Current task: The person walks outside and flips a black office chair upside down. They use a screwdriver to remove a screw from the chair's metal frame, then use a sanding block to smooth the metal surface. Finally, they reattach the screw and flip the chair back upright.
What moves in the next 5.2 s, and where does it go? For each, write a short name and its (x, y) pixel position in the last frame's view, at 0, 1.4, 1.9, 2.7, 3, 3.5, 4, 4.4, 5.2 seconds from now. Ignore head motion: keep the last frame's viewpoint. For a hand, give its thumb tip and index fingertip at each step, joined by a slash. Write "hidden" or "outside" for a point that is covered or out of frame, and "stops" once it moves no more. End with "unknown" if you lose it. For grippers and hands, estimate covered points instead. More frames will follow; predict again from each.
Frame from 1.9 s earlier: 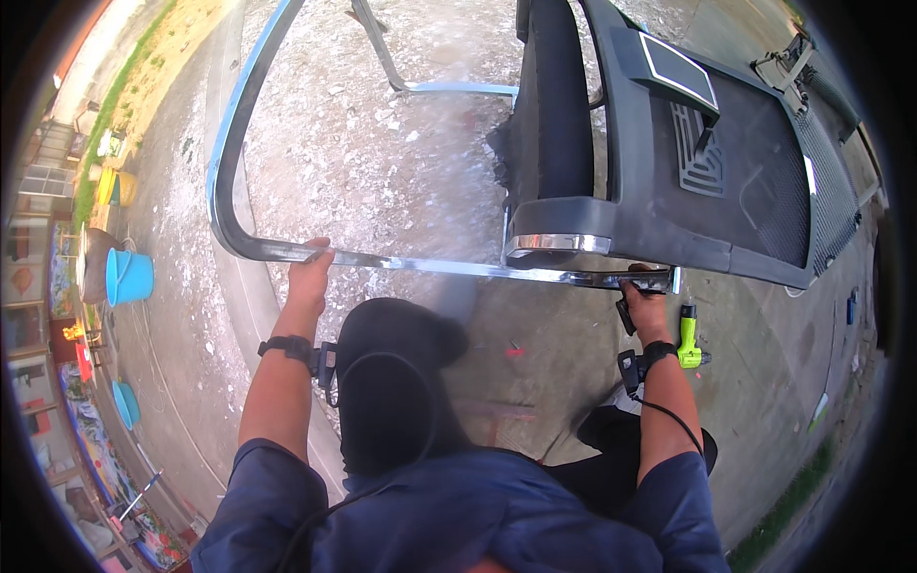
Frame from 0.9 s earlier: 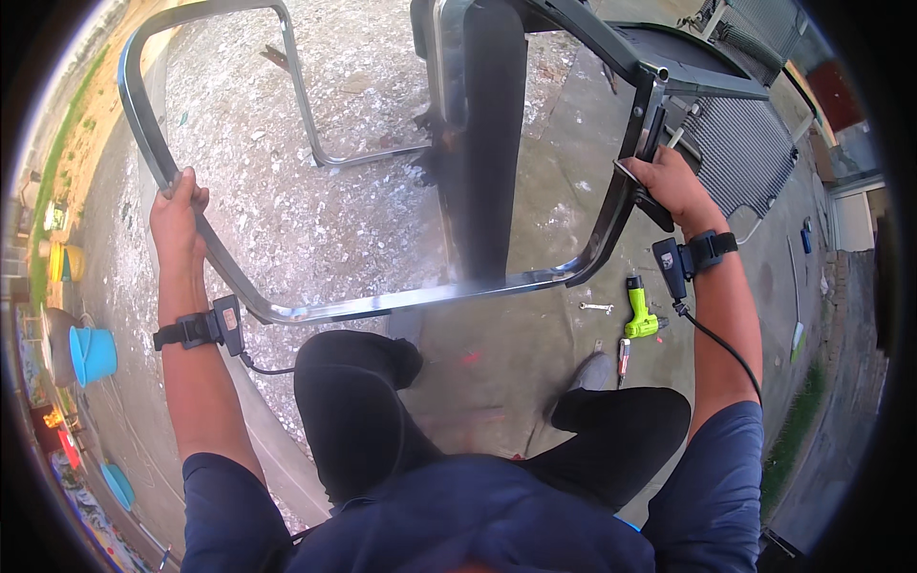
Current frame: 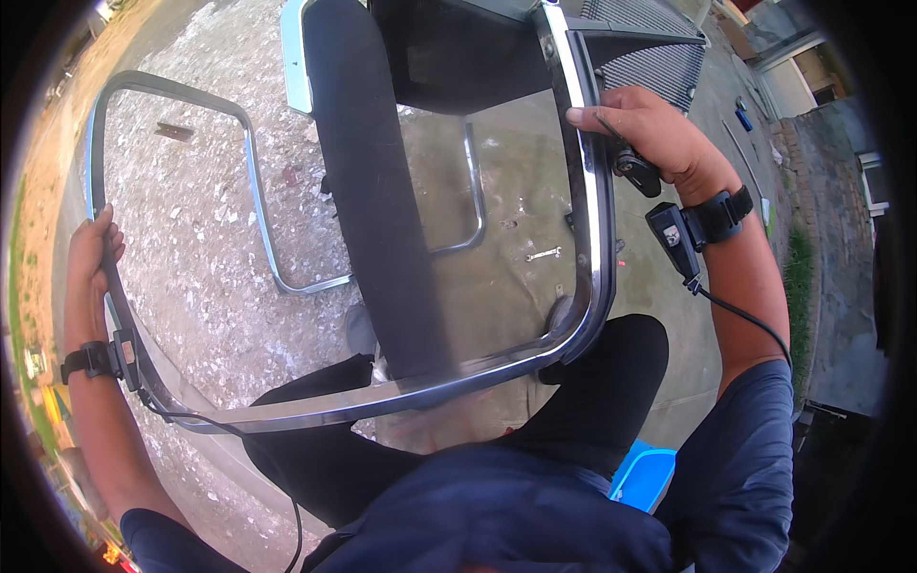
black office chair with chrome frame: (375, 186) (352, 131) (354, 141) (356, 171) (341, 149) (350, 122) (405, 97) (388, 109) (376, 66)
black folding hex key set: (636, 170) (592, 177) (525, 277) hidden hidden hidden hidden (525, 233) (518, 153)
left hand: (107, 208)/(105, 223) (121, 275)/(114, 267) (304, 296)/(274, 241) (287, 161)/(259, 133) (260, 120)/(239, 95) (263, 73)/(238, 52) outside (259, 103)/(236, 59) (284, 175)/(268, 153)
right hand: (568, 110)/(589, 140) (560, 103)/(546, 130) (501, 228)/(493, 232) (453, 264)/(448, 238) (451, 260)/(449, 243) (447, 253)/(452, 243) (501, 263)/(500, 252) (497, 217)/(500, 208) (489, 106)/(492, 93)

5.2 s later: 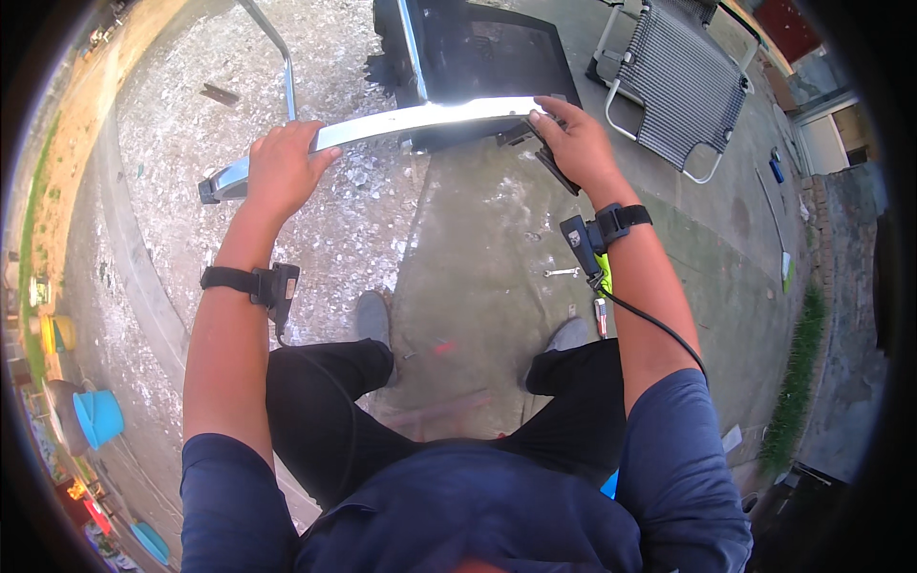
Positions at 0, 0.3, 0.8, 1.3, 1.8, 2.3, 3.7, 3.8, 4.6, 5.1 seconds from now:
black office chair with chrome frame: (437, 64) (437, 44) (441, 33) (440, 36) (443, 43) (441, 56) (436, 97) (438, 95) (406, 98) (382, 109)
black folding hex key set: (557, 169) (586, 245) (594, 244) (601, 243) (604, 239) (592, 211) (571, 217) (578, 220) (615, 208) (536, 279)
left hand: (333, 150)/(321, 127) (328, 115)/(314, 96) (320, 96)/(305, 77) (319, 96)/(303, 76) (327, 116)/(306, 100) (339, 172)/(317, 160) (288, 172)/(280, 164) (296, 179)/(287, 171) (338, 221)/(319, 195) (498, 350)/(494, 283)
right hand: (536, 120)/(541, 108) (574, 184)/(568, 174) (595, 184)/(579, 182) (606, 181)/(588, 179) (608, 178)/(595, 177) (594, 158)/(594, 151) (573, 161)/(578, 150) (580, 166)/(581, 155) (620, 153)/(613, 160) (552, 192)/(528, 185)

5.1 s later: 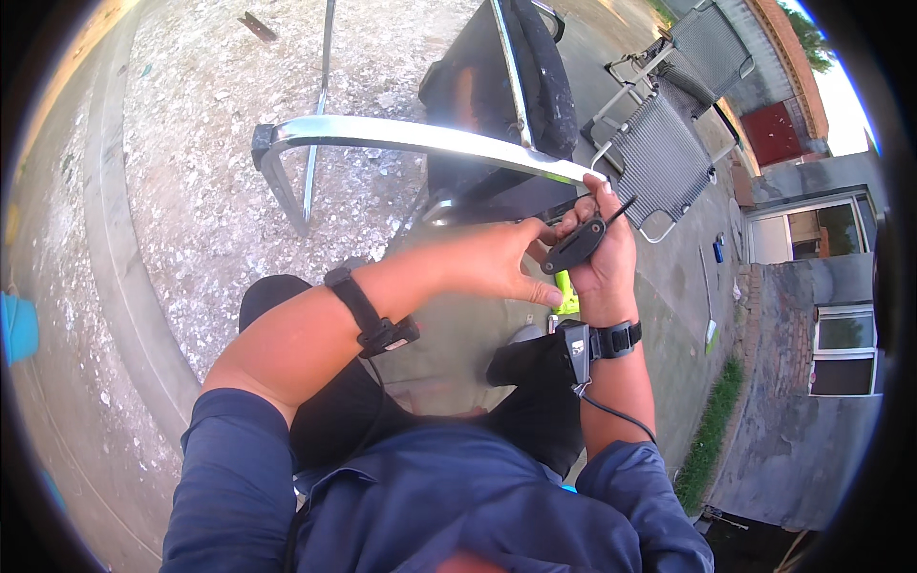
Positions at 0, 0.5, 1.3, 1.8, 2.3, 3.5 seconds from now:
black folding hex key set: (576, 245) (446, 217) (440, 123) (452, 120) (454, 119) (461, 131)
left hand: (549, 287)/(542, 243) (439, 234)/(434, 216) (443, 128)/(433, 118) (451, 116)/(445, 114) (451, 117)/(446, 115) (450, 95)/(470, 104)
right hand: (606, 188)/(586, 181) (588, 141)/(598, 128) (540, 133)/(577, 111) (540, 133)/(577, 111) (539, 134)/(576, 111) (509, 139)/(512, 110)

